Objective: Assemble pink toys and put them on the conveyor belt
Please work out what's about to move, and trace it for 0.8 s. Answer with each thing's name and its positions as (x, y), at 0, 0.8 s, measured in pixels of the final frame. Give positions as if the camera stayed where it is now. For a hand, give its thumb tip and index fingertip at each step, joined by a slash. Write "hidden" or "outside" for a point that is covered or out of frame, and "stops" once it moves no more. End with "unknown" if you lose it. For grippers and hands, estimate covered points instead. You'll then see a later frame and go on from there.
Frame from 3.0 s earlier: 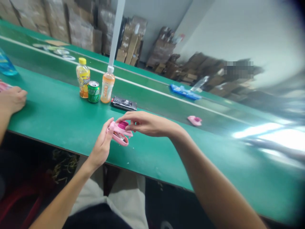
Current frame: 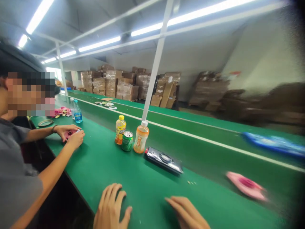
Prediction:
left hand: (124, 202)/(125, 193) (125, 202)/(127, 186)
right hand: (174, 207)/(163, 197) (158, 206)/(154, 186)

